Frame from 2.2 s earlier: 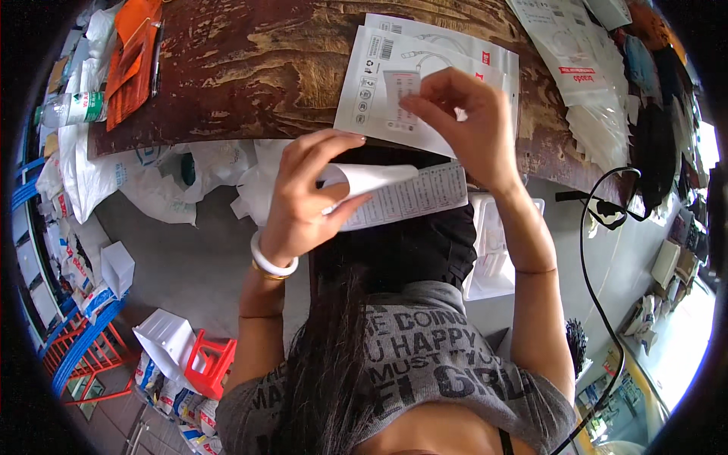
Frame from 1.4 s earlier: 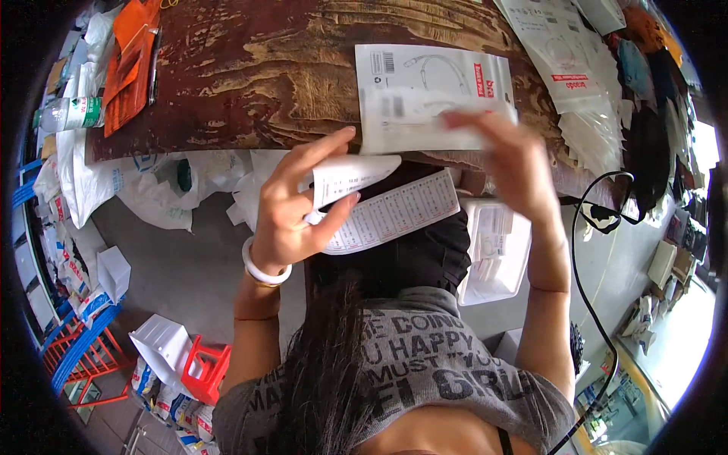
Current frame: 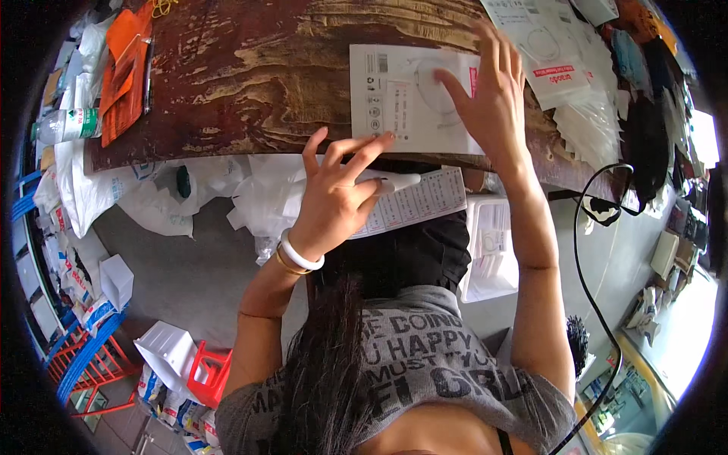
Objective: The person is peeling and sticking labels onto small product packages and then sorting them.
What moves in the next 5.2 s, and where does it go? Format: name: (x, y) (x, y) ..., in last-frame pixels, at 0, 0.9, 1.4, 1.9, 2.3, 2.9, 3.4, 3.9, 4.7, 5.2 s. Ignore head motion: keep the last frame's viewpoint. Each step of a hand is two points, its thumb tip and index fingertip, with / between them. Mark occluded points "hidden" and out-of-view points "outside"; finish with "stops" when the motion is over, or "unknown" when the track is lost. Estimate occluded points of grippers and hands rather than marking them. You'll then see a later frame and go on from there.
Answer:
long white label strip: (398, 199) (234, 242) (254, 229) (359, 194) (374, 197) (393, 191) (382, 194) (378, 190) (392, 190) (383, 194)
white cable pouch with red logo: (423, 99) (545, 41) (545, 41) (545, 41) (545, 41) (545, 41) (545, 41) hidden hidden hidden
white cable pouch with red logo: hidden outside (381, 4) (423, 96) (423, 96) (428, 102) (422, 120) (544, 40) stops
white cable pouch with red logo: hidden hidden hidden hidden hidden hidden (429, 75) (429, 75) (428, 109) (424, 124)
small printed label: hidden hidden hidden hidden (428, 108) (402, 109) (404, 117) hidden hidden hidden
left hand: (380, 190)/(380, 187) (72, 344)/(65, 337) (123, 258)/(116, 243) (348, 193)/(346, 174) (356, 204)/(347, 197) (376, 190)/(372, 190) (358, 217)/(370, 191) (370, 192)/(381, 170) (373, 201)/(370, 202) (374, 214)/(381, 178)
right hand: (434, 84)/(459, 36) outside outside (396, 118)/(400, 88) (421, 112)/(430, 107) (429, 78)/(468, 37) (453, 128)/(441, 118) (442, 121)/(435, 93) (405, 121)/(434, 91) (442, 146)/(428, 126)

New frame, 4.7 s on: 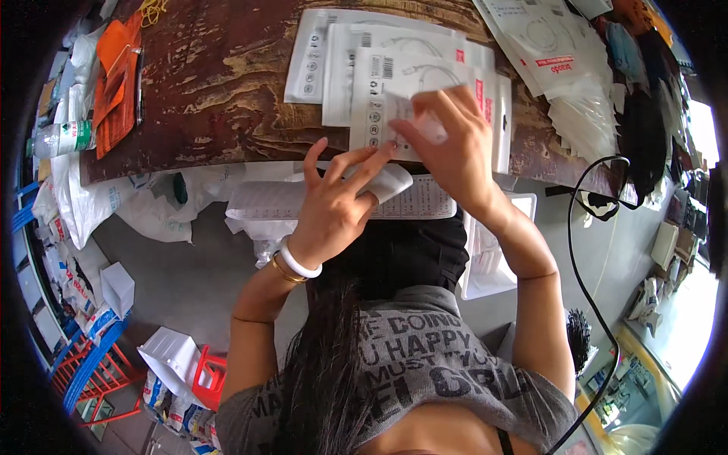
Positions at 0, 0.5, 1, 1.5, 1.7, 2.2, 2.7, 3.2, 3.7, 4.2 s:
long white label strip: (389, 191) (379, 196) (378, 192) (392, 198) (394, 194) (359, 196) (364, 192) (376, 192) (389, 186) (406, 196)
white cable pouch with red logo: (423, 108) (419, 124) (529, 28) (529, 28) (529, 28) hidden hidden hidden hidden hidden
white cable pouch with red logo: hidden (422, 76) (422, 76) (427, 116) (423, 113) (435, 99) (550, 50) stops
white cable pouch with red logo: (396, 48) (396, 48) (396, 48) (396, 48) (396, 48) (396, 48) (396, 48) (399, 77) (416, 82) (424, 69)
small printed label: hidden hidden hidden hidden hidden hidden hidden (375, 88) (393, 90) (420, 68)
left hand: (370, 202)/(367, 203) (370, 216)/(377, 180) (375, 198)/(380, 178) (373, 223)/(368, 219) (376, 208)/(375, 204) (343, 200)/(348, 172) (352, 197)/(360, 173) (352, 188)/(347, 190) (367, 188)/(378, 170) (482, 244)/(483, 237)
right hand: (400, 121)/(429, 90) (438, 146)/(424, 126) (453, 103)/(449, 77) (407, 139)/(417, 131) (405, 131)/(427, 107) (503, 131)/(486, 98) (413, 133)/(406, 111) (385, 94)/(393, 90) (351, 381)/(308, 379) unknown

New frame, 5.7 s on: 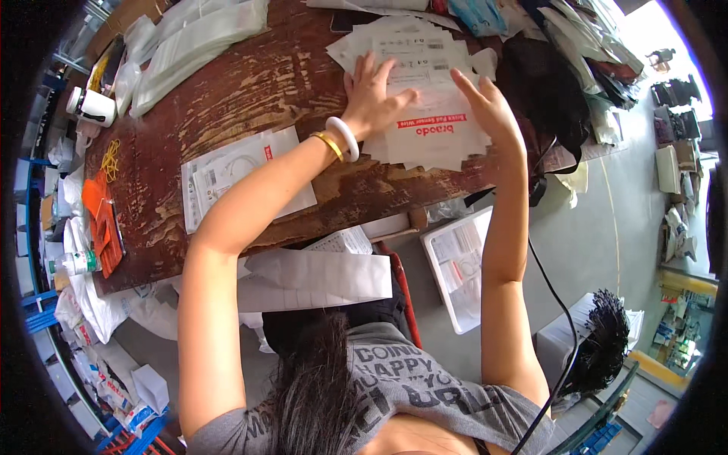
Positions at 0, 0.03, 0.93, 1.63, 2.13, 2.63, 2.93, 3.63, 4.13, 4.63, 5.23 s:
stack of white pouches: (421, 97) (421, 95) (421, 98) (414, 100) (409, 67) (382, 100) (386, 79) (392, 74) (392, 85) (383, 96) (398, 90)
left hand: (412, 93)/(380, 58) (412, 94)/(384, 59) (413, 114)/(383, 83) (415, 114)/(380, 84) (339, 81)/(251, 52) (350, 114)/(332, 78) (360, 98)/(330, 44) (333, 44)/(295, 33) (368, 99)/(346, 63) (349, 114)/(340, 89) (363, 122)/(355, 95)
right hand: (454, 74)/(470, 83) (455, 72)/(471, 84) (428, 79)/(437, 81) (420, 86)/(423, 79) (438, 65)/(421, 31) (406, 104)/(392, 66) (408, 78)/(394, 39) (399, 112)/(365, 21) (416, 91)/(403, 48) (392, 116)/(361, 37) (446, 100)/(472, 19)

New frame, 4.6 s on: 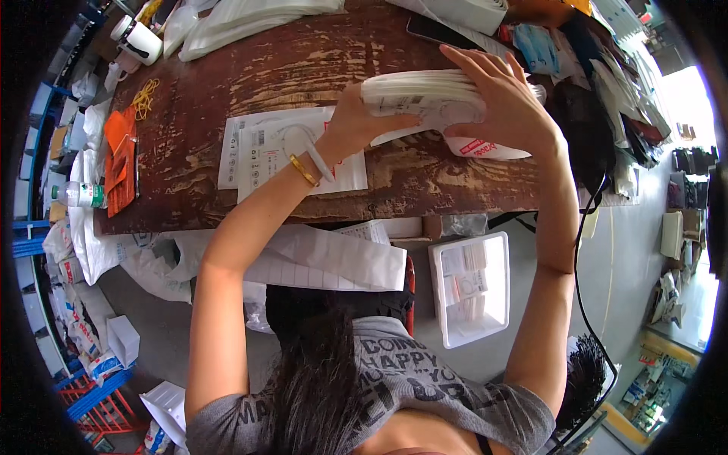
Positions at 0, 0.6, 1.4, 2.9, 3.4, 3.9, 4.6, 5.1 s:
stack of white pouches: (444, 105) (459, 103) (290, 107) (405, 86) (383, 153) (332, 176) (347, 138) (346, 183)
yellow rubber band: hidden hidden hidden (130, 93) (282, 122) (210, 165) (351, 196) hidden
left hand: (416, 113)/(411, 88) (425, 124)/(421, 97) (288, 104)/(282, 71) (116, 94)/(120, 94) (280, 105)/(292, 100) (174, 185)/(272, 119) (289, 249)/(263, 227) (327, 256)/(303, 206)
right hand: (451, 126)/(443, 47) (506, 124)/(538, 58) (373, 130)/(319, 102) (426, 79)/(404, 66) (385, 118)/(380, 86) (349, 178)/(349, 140) (370, 140)/(366, 107) (375, 183)/(371, 163)

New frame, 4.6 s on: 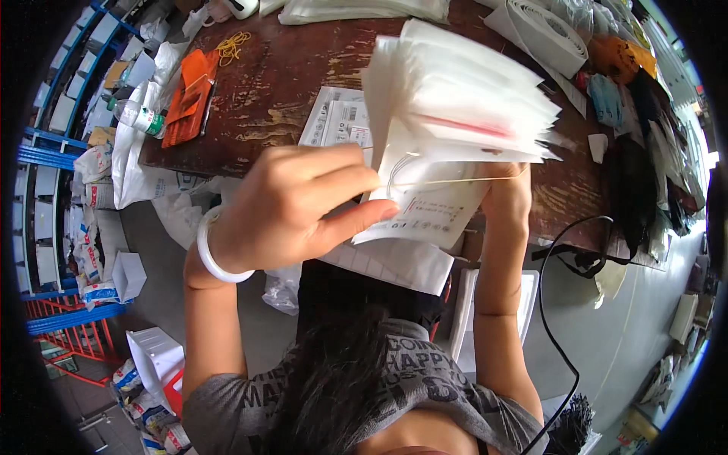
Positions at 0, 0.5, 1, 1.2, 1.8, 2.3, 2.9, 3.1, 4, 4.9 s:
long white label strip: (387, 262) (387, 262) (387, 262) (387, 262) (387, 262) (387, 262) (387, 262) (387, 262) (348, 249) (244, 261)
white cable pouch with red logo: (353, 131) (353, 131) (353, 131) (353, 131) (353, 131) (353, 131) (380, 153) (377, 165) (376, 158) (466, 138)
stack of white pouches: (449, 131) (429, 170) (499, 301) (505, 325) (516, 338) (412, 269) stops
small printed label: hidden hidden (358, 149) (358, 149) (358, 149) (358, 149) (360, 176) (360, 183) hidden hidden
left hand: (386, 212)/(369, 183) (416, 230)/(403, 178) (428, 305)/(395, 276) (338, 433)/(371, 438) (353, 357)/(369, 391) (293, 348)/(367, 363) (387, 216)/(369, 142) (354, 215)/(332, 153) (268, 233)/(277, 228) (121, 274)/(114, 265)
right hand: (470, 138)/(466, 110) (456, 182)/(452, 164) (537, 256)/(537, 248) (548, 306)/(548, 304) (528, 351)/(527, 356) (388, 268)/(396, 267) (394, 218)/(385, 175) (412, 210)/(403, 189) (453, 174)/(445, 167) (363, 244)/(359, 239)

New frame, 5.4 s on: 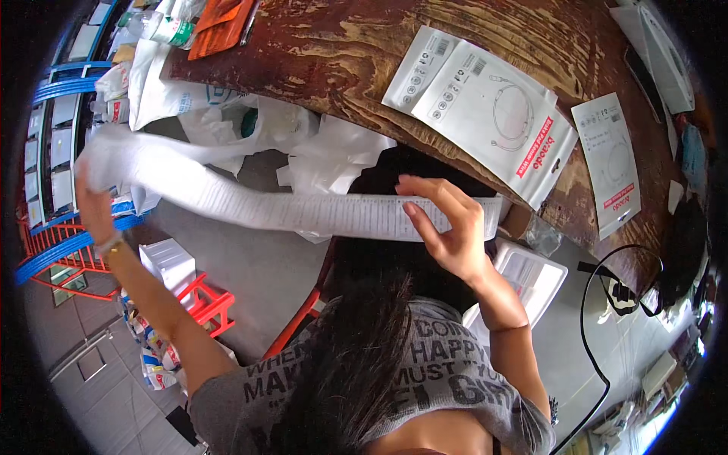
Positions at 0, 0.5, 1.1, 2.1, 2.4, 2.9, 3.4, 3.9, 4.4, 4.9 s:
long white label strip: (290, 212) (406, 160) (440, 184) (427, 198) (436, 192) (440, 204) (438, 195) (445, 193) (450, 195) (418, 190)
white cable pouch with red logo: (498, 117) (498, 117) (521, 112) (516, 100) (518, 104) (507, 114) (558, 130) (597, 136) (636, 169) (629, 178)
small printed label: hidden hidden hidden (453, 188) (510, 101) (481, 110) hidden hidden hidden hidden
left hand: (102, 170)/(93, 160) (388, 183)/(377, 145) (435, 179)/(440, 152) (427, 198)/(423, 179) (429, 181)/(421, 167) (424, 175)/(425, 172) (425, 186)/(426, 177) (436, 185)/(447, 169) (449, 185)/(461, 175) (399, 183)/(400, 170)
right hand: (408, 207)/(408, 185) (431, 186)/(439, 152) (519, 159)/(521, 135) (471, 192)/(486, 180) (516, 104)/(523, 105) (482, 112)/(516, 96) (595, 188)/(591, 169) (573, 162)/(598, 138) (626, 176)/(636, 167) (493, 143)/(501, 137)

